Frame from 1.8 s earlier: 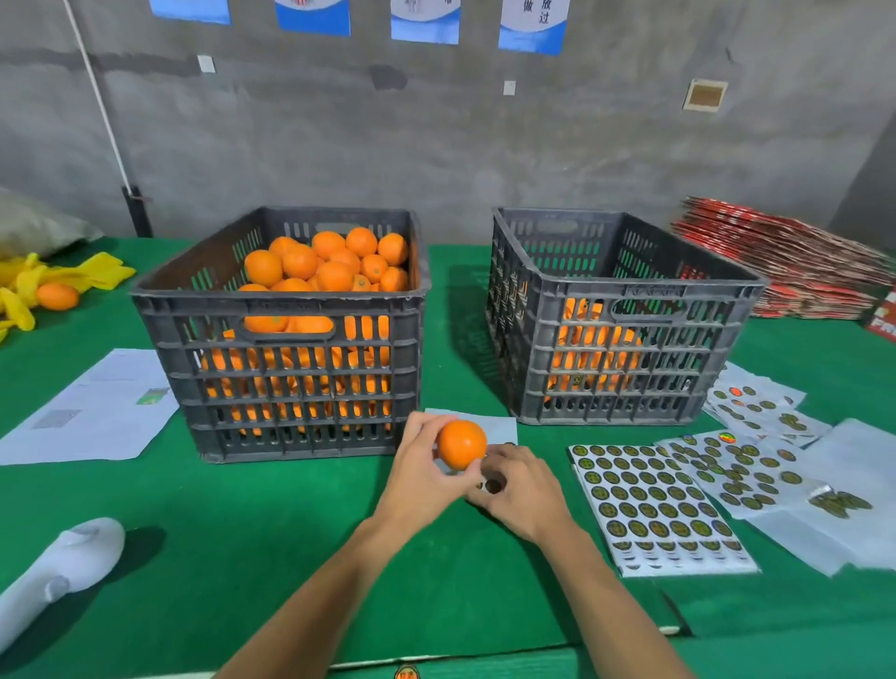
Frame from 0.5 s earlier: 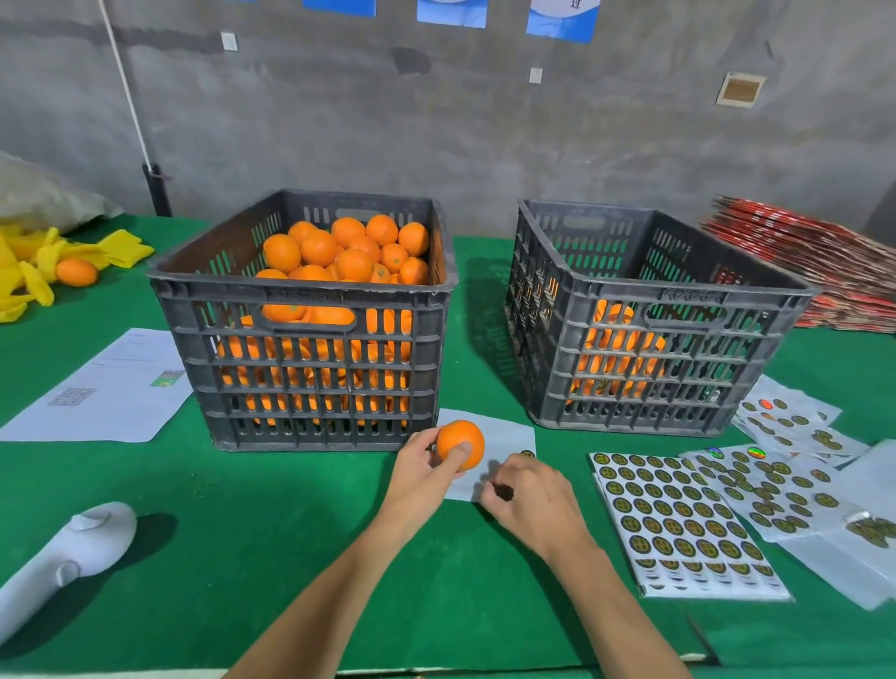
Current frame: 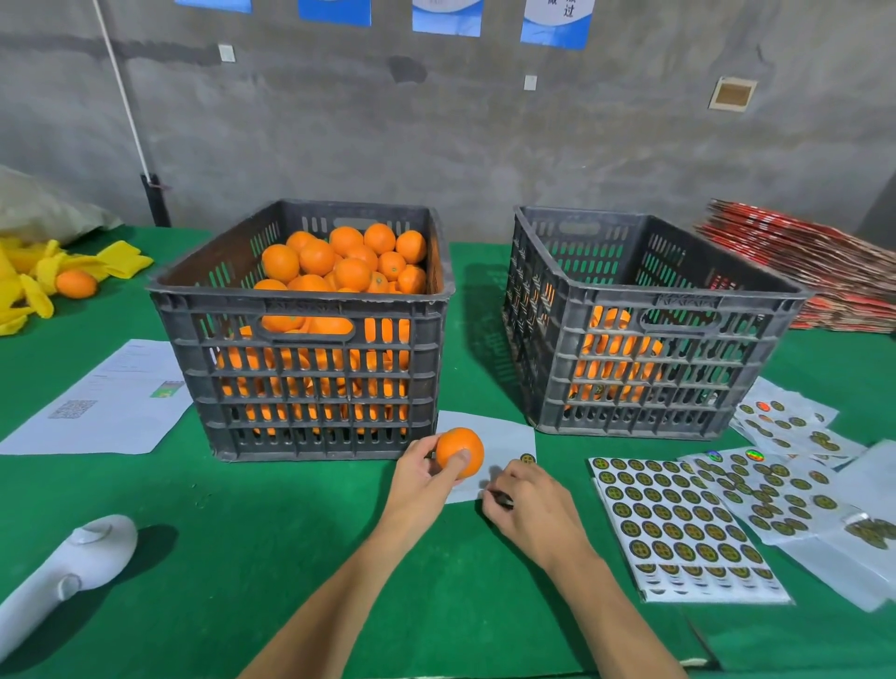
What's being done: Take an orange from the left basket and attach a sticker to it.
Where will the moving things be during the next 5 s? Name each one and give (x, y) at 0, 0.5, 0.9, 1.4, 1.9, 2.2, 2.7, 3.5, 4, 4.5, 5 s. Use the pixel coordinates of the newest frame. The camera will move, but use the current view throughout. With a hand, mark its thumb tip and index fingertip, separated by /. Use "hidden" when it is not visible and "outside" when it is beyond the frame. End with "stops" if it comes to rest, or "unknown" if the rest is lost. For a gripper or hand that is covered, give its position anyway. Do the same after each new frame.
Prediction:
right hand: (483, 487)/(484, 482) (487, 499)/(493, 480) (484, 491)/(484, 475) (489, 498)/(488, 506) (488, 507)/(490, 508) (488, 505)/(492, 506) (489, 503)/(488, 500) (474, 511)/(492, 508) (474, 504)/(497, 503) (481, 488)/(494, 499) (518, 459)/(511, 470)

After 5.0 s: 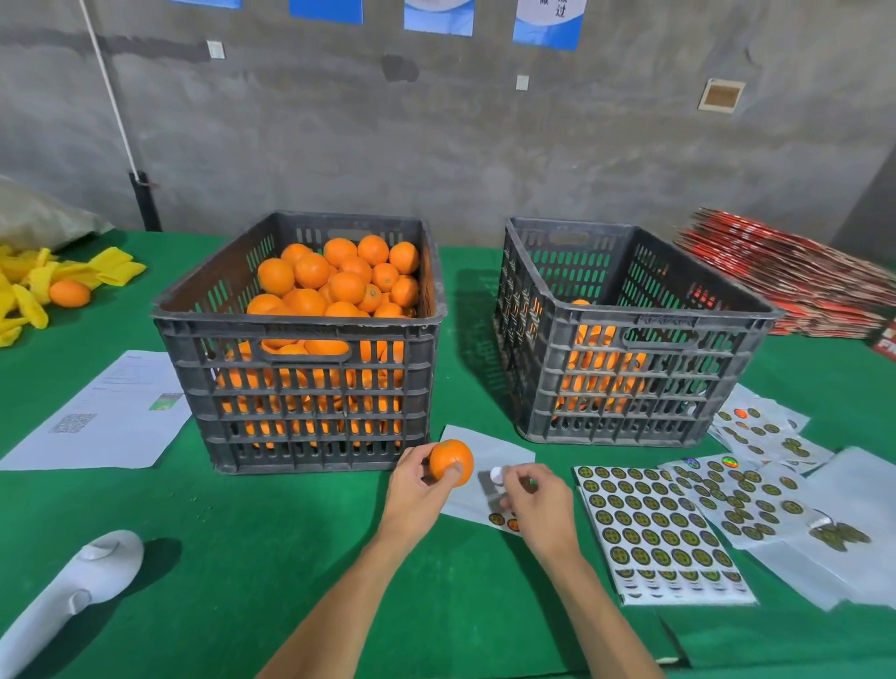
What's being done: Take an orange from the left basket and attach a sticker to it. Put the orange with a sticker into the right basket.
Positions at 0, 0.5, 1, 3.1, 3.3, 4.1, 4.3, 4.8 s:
orange: (451, 462) (470, 402) (533, 271) hidden hidden hidden hidden hidden
orange: hidden hidden hidden hidden hidden (493, 370) (490, 443) (459, 464)
left hand: (461, 466)/(449, 447) (481, 398)/(478, 384) (480, 268)/(468, 258) unknown
right hand: (506, 470)/(500, 481) (502, 401)/(496, 386) (521, 299)/(547, 253) (524, 454)/(522, 437) (493, 506)/(500, 483) (487, 509)/(486, 494) (491, 508)/(489, 498) (495, 502)/(489, 506)

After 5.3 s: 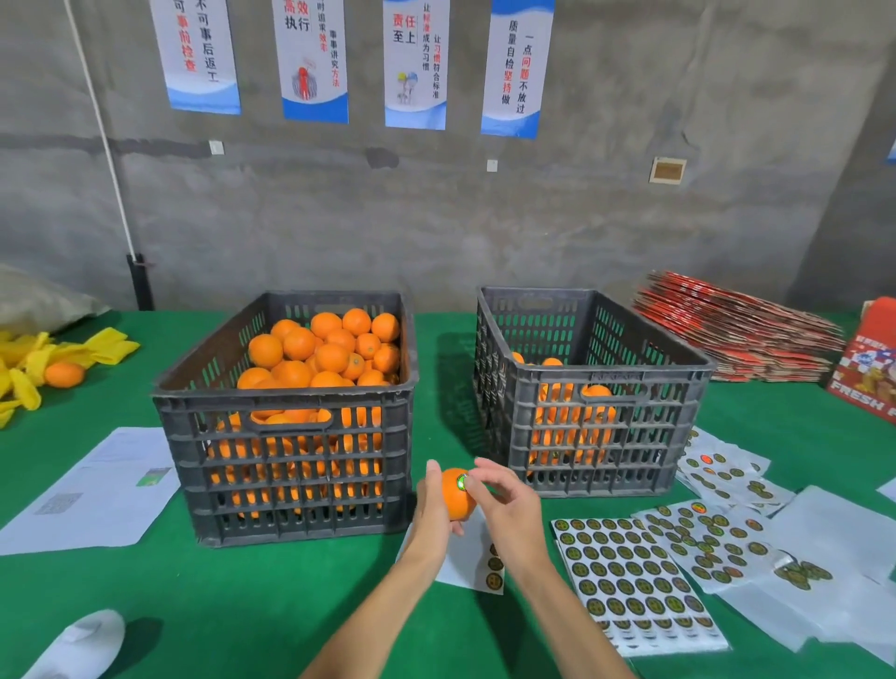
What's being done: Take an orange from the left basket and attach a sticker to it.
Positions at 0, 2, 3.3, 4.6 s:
orange: hidden hidden (446, 521) (444, 458)
left hand: (437, 463)/(457, 489) (357, 377)/(326, 365) (459, 518)/(445, 517) (456, 443)/(453, 447)
right hand: (467, 483)/(464, 477) (555, 369)/(551, 354) (478, 544)/(500, 533) (468, 466)/(461, 447)

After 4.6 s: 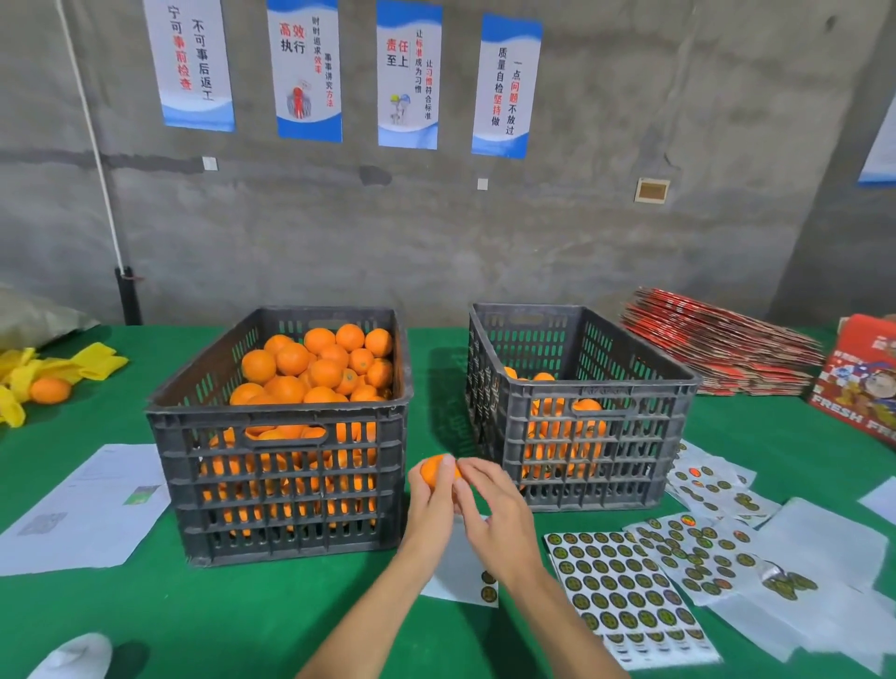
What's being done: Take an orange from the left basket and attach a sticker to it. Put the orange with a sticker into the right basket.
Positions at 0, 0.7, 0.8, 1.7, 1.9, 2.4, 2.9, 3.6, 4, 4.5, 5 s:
orange: (438, 473) (458, 354) (462, 342) hidden hidden hidden hidden hidden hidden hidden hidden
orange: hidden hidden hidden hidden hidden (409, 324) (458, 424) (439, 543) (438, 543) (435, 512) (447, 450)
round sticker: (489, 560) (489, 560) (489, 560) (489, 560) (489, 560) (489, 560) (489, 560) hidden hidden (454, 500) (458, 430)
left hand: (451, 457)/(447, 461) (463, 336)/(463, 349) (462, 320)/(469, 339) (352, 382)/(350, 350) (342, 385)/(336, 362) (419, 339)/(415, 307) (469, 449)/(472, 405) (454, 541)/(438, 525) (455, 540)/(436, 523) (431, 495)/(428, 479) (458, 437)/(452, 429)
right hand: (462, 481)/(455, 462) (457, 375)/(473, 331) (462, 359)/(479, 319) (497, 329)/(504, 313) (501, 330)/(507, 314) (497, 337)/(495, 328) (490, 474)/(479, 459) (480, 563)/(485, 549) (486, 564)/(482, 561) (462, 491)/(450, 488) (475, 434)/(462, 420)

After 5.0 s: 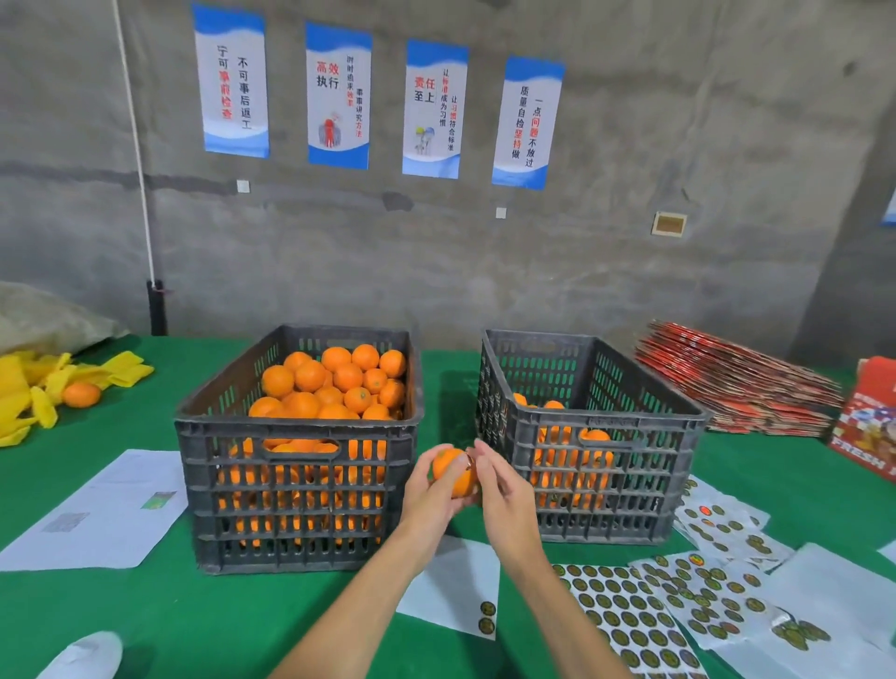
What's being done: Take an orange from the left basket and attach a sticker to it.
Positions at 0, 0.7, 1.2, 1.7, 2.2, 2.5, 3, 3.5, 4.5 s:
orange: (454, 472) (474, 377) hidden hidden hidden hidden hidden hidden hidden
orange: hidden hidden hidden hidden hidden (417, 333) (467, 464) (449, 562) (445, 564)
round sticker: (465, 452) (475, 358) hidden hidden hidden hidden hidden hidden hidden
left hand: (465, 459)/(460, 451) (469, 345)/(485, 350) (377, 383)/(379, 362) (368, 412)/(367, 380) (368, 393)/(370, 371) (428, 345)/(423, 319) (484, 482)/(473, 440) (463, 564)/(448, 542) (461, 563)/(442, 541)
right hand: (481, 457)/(469, 443) (479, 353)/(473, 347) (546, 349)/(542, 341) (530, 349)/(526, 343) (525, 350)/(521, 343) (515, 352)/(512, 344) (496, 486)/(495, 474) (467, 614)/(487, 590) (480, 605)/(484, 602)

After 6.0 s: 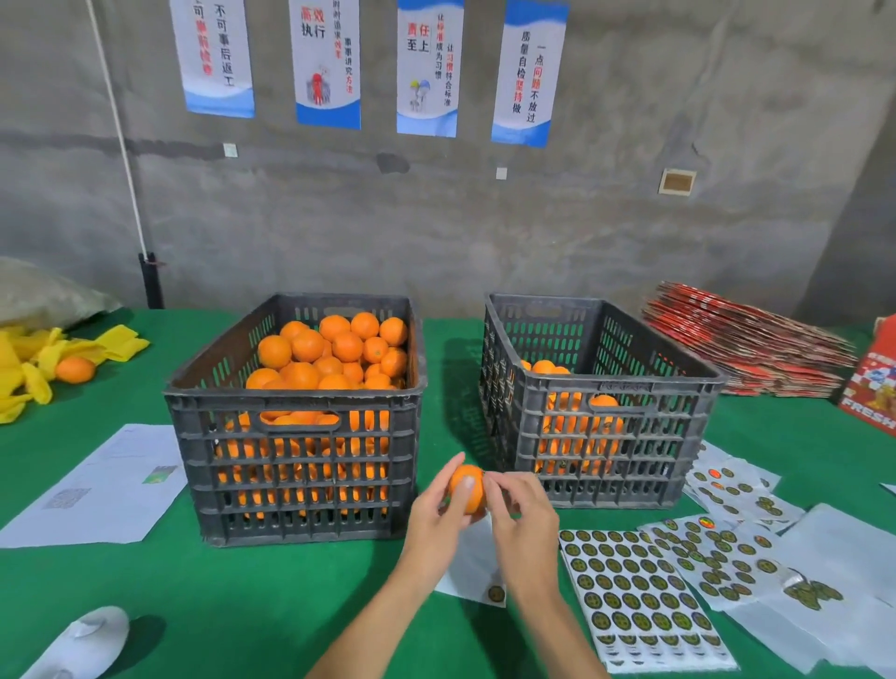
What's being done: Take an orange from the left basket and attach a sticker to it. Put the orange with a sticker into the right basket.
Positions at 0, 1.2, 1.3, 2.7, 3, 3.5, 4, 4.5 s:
orange: hidden hidden hidden (447, 545) (448, 549) (447, 550) (465, 512) (471, 419)
round sticker: (496, 594) (496, 594) (496, 594) (496, 594) (494, 570) (491, 528) (488, 485) hidden
left hand: (471, 481)/(466, 455) (300, 400)/(283, 361) (300, 399)/(285, 362) (457, 536)/(444, 525) (455, 537)/(442, 526) (459, 539)/(446, 525) (465, 495)/(461, 478) (480, 398)/(476, 387)
right hand: (488, 484)/(482, 478) (517, 327)/(528, 317) (504, 323)/(512, 319) (478, 603)/(487, 580) (484, 590)/(487, 587) (492, 583)/(490, 587) (497, 486)/(495, 491) (471, 447)/(487, 399)

